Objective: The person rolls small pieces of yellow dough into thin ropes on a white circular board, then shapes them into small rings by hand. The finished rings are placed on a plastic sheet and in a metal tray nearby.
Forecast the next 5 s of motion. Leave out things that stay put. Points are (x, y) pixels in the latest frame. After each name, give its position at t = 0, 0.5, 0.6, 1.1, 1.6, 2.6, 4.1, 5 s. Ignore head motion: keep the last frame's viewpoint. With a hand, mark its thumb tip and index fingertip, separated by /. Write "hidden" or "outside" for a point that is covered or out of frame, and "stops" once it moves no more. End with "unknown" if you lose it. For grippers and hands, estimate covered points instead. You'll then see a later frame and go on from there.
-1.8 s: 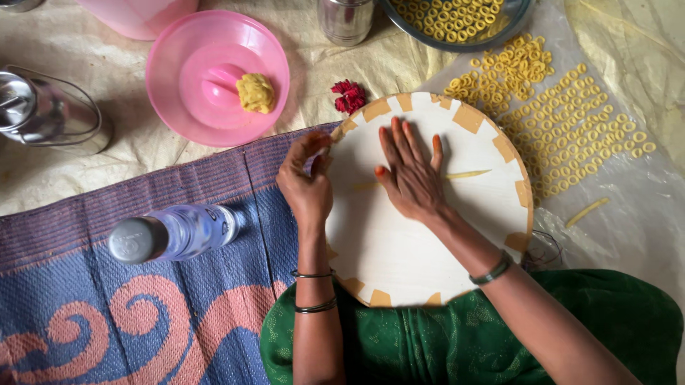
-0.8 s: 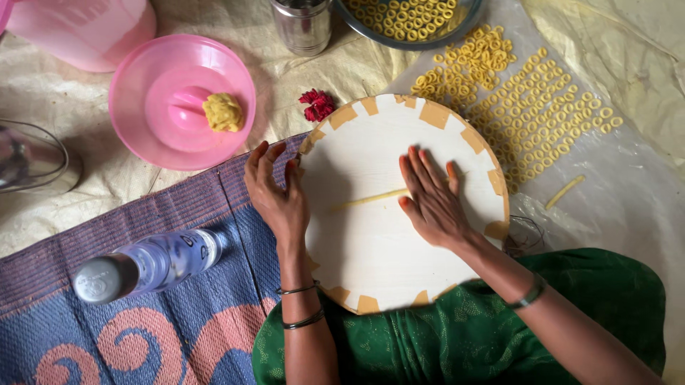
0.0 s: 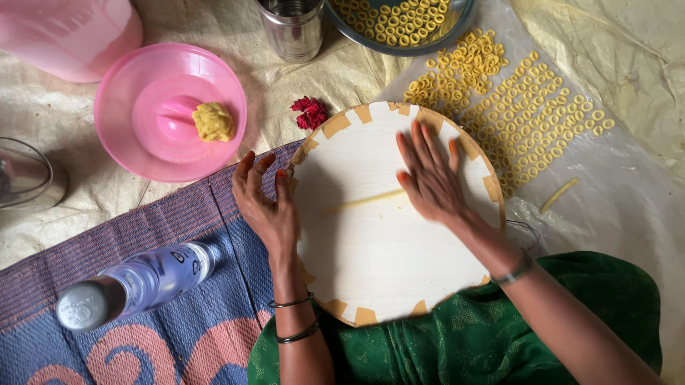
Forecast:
long yellow dough rope: (394, 194) (392, 169) (389, 163) (399, 204) (402, 181) (410, 211) (373, 168) (366, 169)
left hand: (282, 173)/(272, 158) (276, 171)/(268, 157) (276, 171)/(268, 157) (247, 175)/(244, 163) (242, 181)/(236, 165) (386, 245)/(347, 208) (364, 142)/(321, 111) (394, 146)/(353, 116)
right hand: (402, 169)/(404, 132) (400, 120)/(401, 85) (402, 107)/(403, 74) (384, 206)/(384, 165) (304, 169)/(302, 125) (512, 169)/(491, 156) (500, 155)/(480, 141) (504, 156)/(478, 141)

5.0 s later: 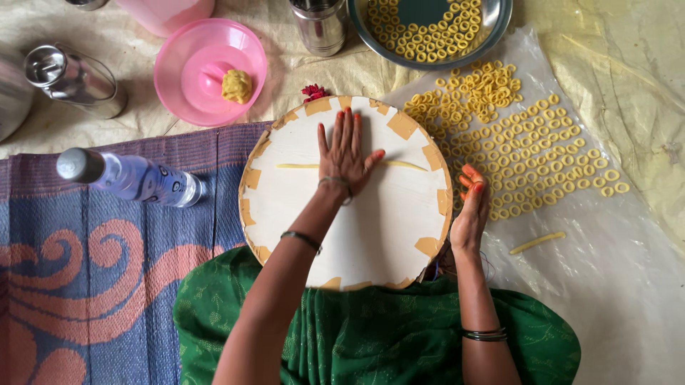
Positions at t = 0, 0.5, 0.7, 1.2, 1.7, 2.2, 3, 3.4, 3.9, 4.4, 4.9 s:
long yellow dough rope: (353, 164) (350, 197) (352, 197) (353, 179) (350, 199) (352, 194) (351, 171) (352, 204) (352, 169) (353, 200) (351, 170)
left hand: (383, 150)/(355, 114) (387, 230)/(367, 184) (423, 241)/(407, 192) (431, 196)/(408, 151) (432, 228)/(411, 179) (432, 228)/(414, 178) (436, 167)/(412, 123) (430, 253)/(408, 201) (408, 151)/(381, 112) (417, 244)/(400, 193) (425, 172)/(403, 127)

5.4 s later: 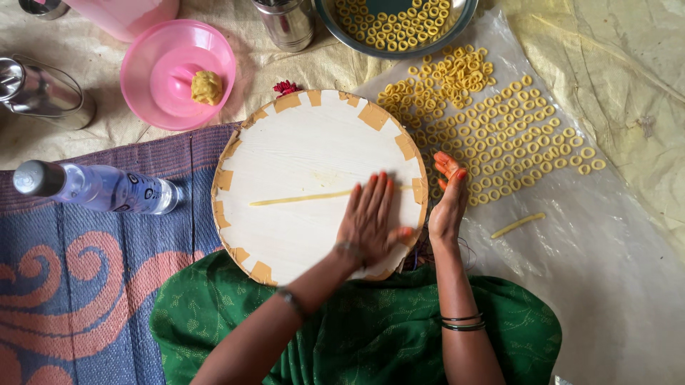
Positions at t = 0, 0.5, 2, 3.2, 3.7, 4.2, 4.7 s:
long yellow dough rope: (332, 195) (330, 165) (333, 203) (341, 180) (342, 205) (343, 171) (345, 202)
left hand: (411, 227)/(386, 178) (407, 150)/(383, 107) (418, 214)/(404, 168) (358, 141)/(328, 98) (360, 206)/(337, 160) (342, 127)/(313, 87) (336, 210)/(316, 165)

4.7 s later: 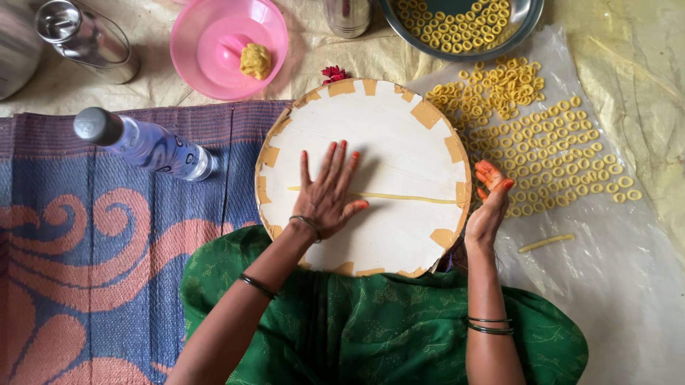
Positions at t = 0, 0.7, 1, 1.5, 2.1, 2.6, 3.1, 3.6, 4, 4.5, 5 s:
long yellow dough rope: (377, 196) (379, 178) (370, 192) (377, 163) (374, 191) (376, 172) (376, 189) (377, 181) (369, 193) (371, 180) (373, 169)
left hand: (367, 203)/(353, 154) (365, 169)/(351, 123) (343, 181)/(320, 136) (345, 125)/(323, 82) (355, 168)/(328, 126) (357, 155)/(340, 110) (376, 175)/(356, 129) (376, 175)/(363, 129) (356, 169)/(337, 123) (356, 168)/(340, 121) (375, 134)/(349, 94)

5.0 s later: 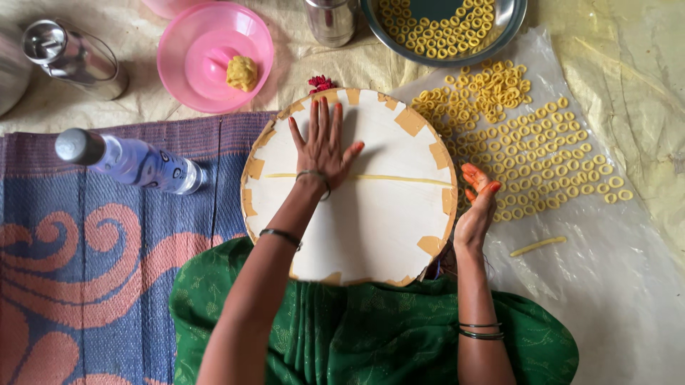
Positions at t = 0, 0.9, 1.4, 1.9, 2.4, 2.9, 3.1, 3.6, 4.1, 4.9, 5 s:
long yellow dough rope: (362, 176) (354, 172) (353, 200) (356, 171) (348, 203) (349, 184) (349, 195) (360, 188) (361, 178) (360, 168) (364, 178)
left hand: (362, 141)/(335, 103) (409, 137)/(383, 96) (402, 213)/(387, 165) (396, 129)/(372, 88) (415, 215)/(400, 168) (429, 162)/(410, 120) (411, 204)/(397, 157) (361, 213)/(343, 168) (361, 202)/(347, 157) (392, 144)/(370, 102) (394, 171)/(376, 126)

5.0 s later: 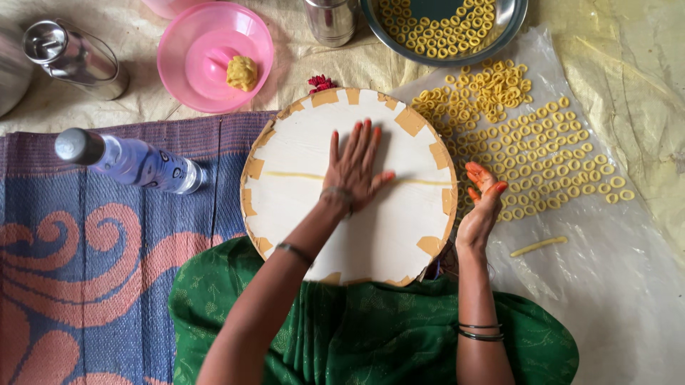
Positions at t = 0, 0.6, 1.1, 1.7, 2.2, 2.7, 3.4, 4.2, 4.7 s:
long yellow dough rope: (364, 179) (360, 189) (362, 198) (371, 179) (359, 189) (354, 177) (365, 180) (382, 186) (381, 182)
left hand: (394, 171)/(376, 126) (354, 146)/(330, 106) (353, 189)/(337, 145) (322, 137)/(296, 100) (414, 195)/(397, 147) (425, 163)/(406, 120) (273, 145)/(274, 135) (294, 147)/(303, 142) (304, 157)/(314, 161)
right hand: (506, 184)/(473, 166) (503, 184)/(474, 168) (504, 183)/(474, 166) (501, 182)/(471, 167) (506, 185)/(474, 166) (504, 182)/(473, 164) (434, 199)/(444, 201) (312, 189)/(312, 184) (320, 159)/(325, 152)

